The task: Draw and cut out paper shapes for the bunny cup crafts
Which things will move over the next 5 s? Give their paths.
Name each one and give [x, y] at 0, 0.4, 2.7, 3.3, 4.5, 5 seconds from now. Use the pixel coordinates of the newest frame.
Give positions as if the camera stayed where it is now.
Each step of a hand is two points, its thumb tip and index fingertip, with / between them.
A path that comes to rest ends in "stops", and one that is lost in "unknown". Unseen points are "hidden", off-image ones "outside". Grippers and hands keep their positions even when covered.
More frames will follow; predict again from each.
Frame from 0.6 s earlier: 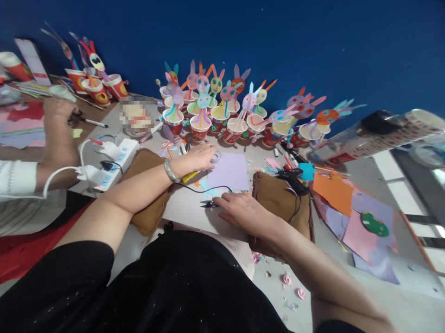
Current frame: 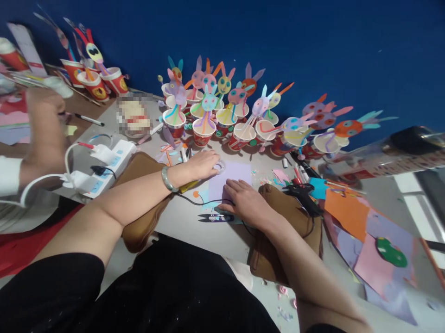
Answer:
pen with black grip: hidden hidden hidden [253, 156] [231, 168] [235, 166]
left hand: [218, 169]/[217, 164] [220, 161]/[221, 154] [232, 191]/[229, 186] [225, 189]/[224, 191] [208, 189]/[210, 189] [207, 189]/[211, 187]
right hand: [219, 205]/[223, 191] [220, 204]/[224, 194] [181, 153]/[178, 150] [241, 157]/[245, 155] [220, 174]/[221, 163] [222, 178]/[224, 163]

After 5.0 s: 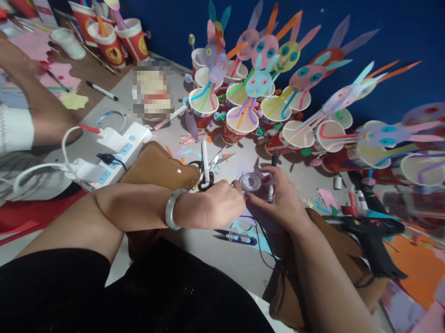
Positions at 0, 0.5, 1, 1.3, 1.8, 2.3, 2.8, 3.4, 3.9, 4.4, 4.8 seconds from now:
small clear tape roll: [251, 181] [250, 183] [248, 179] [248, 176] stops
pen with black grip: [272, 179] [273, 181] [270, 181] [271, 180] [271, 179] [271, 179] [270, 179] [270, 179] [270, 178] [274, 180] [267, 158]
left hand: [228, 201]/[233, 197] [228, 199]/[233, 200] [229, 200]/[234, 200] [229, 201]/[235, 199] [230, 204]/[236, 199] [230, 205]/[234, 202] [236, 199]/[239, 197] [237, 194]/[243, 185] [245, 193]/[256, 178] [245, 196]/[254, 182] [250, 211]/[254, 183]
right hand: [249, 190]/[256, 171] [249, 190]/[256, 175] [247, 188]/[256, 175] [250, 185]/[256, 173] [249, 181]/[258, 172] [249, 181]/[257, 173] [248, 182]/[256, 173] [250, 182]/[256, 173] [254, 184]/[256, 173] [263, 186]/[259, 172] [250, 160]/[249, 171]

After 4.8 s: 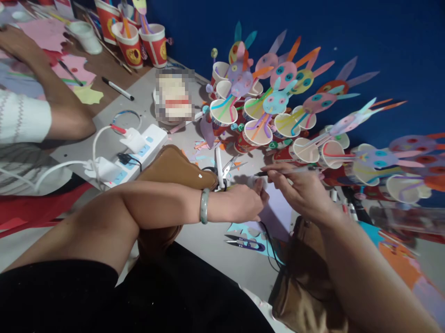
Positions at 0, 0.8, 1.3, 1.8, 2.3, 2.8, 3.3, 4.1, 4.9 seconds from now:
pen with black grip: [284, 171] [259, 164] [264, 160] [271, 160] [285, 166] [291, 178] [290, 187] [282, 209] [255, 212]
left hand: [260, 219]/[263, 192] [262, 219]/[261, 195] [261, 220]/[262, 192] [262, 219]/[263, 191] [262, 218]/[262, 195] [263, 217]/[262, 194] [262, 216]/[262, 194] [247, 194]/[264, 181] [246, 190]/[261, 184]
right hand: [268, 172]/[264, 181] [249, 164]/[252, 171] [252, 159]/[257, 169] [262, 159]/[265, 166] [274, 165]/[274, 173] [280, 171]/[277, 180] [282, 180]/[281, 189] [272, 200]/[271, 204] [251, 208]/[245, 202]

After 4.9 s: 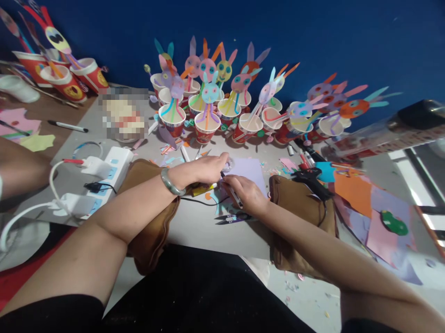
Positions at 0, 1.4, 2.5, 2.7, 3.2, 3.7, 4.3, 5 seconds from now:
small clear tape roll: [227, 164] [228, 165] [228, 164] [228, 163] [227, 166] [230, 164] [259, 174] [234, 184]
pen with black grip: [232, 189] [237, 191] [250, 184] [250, 184] [261, 170] [242, 162] [281, 173] [262, 179]
right hand: [227, 187]/[221, 184] [236, 189]/[228, 188] [240, 182]/[238, 181] [240, 182]/[239, 181] [246, 176]/[242, 167] [231, 167]/[237, 158] [260, 180]/[269, 170] [244, 191]/[247, 191]

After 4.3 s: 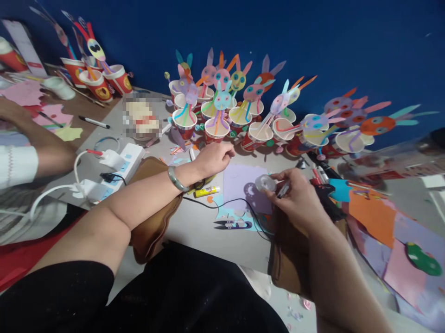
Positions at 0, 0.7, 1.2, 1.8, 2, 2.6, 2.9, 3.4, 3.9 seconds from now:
small clear tape roll: [265, 183] [238, 190] [222, 163] [216, 164] [215, 164] [210, 165] stops
pen with black grip: [287, 184] [266, 188] [261, 186] [255, 188] [282, 180] [311, 157] [316, 164] [270, 175] [264, 175]
left hand: [227, 157]/[234, 157] [241, 181]/[244, 180] [224, 156]/[227, 158] [218, 157]/[218, 156] [228, 166]/[227, 165] [244, 208]/[238, 195] [242, 210]/[228, 196] [246, 199]/[240, 198] [236, 193]/[237, 197]
right hand: [264, 189]/[275, 180] [247, 198]/[250, 198] [246, 195]/[246, 192] [245, 194]/[245, 195] [270, 186]/[270, 184] [307, 175]/[318, 170] [306, 175]/[313, 171] [260, 176]/[261, 176] [249, 176]/[258, 172]

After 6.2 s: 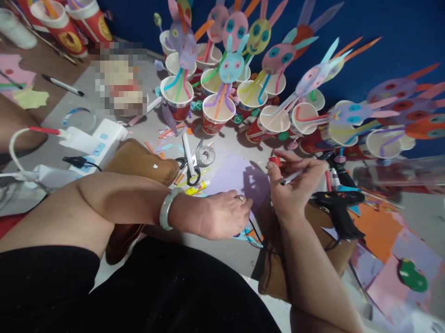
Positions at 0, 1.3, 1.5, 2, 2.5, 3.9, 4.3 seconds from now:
pen with black grip: [298, 173] [278, 175] [276, 175] [283, 174] [283, 176] [267, 175] [271, 175]
small red cap: [274, 162] [259, 165] [258, 166] [264, 164] [265, 165] [245, 172] [246, 174]
left hand: [240, 220]/[243, 214] [239, 228]/[231, 197] [240, 224]/[241, 192] [232, 216]/[234, 189] [232, 219]/[235, 191] [231, 214]/[234, 190] [232, 208]/[234, 190]
right hand: [269, 162]/[295, 169] [255, 169]/[275, 168] [255, 169]/[274, 167] [261, 168]/[280, 167] [263, 170]/[278, 168] [246, 177]/[259, 174] [247, 180]/[258, 174]

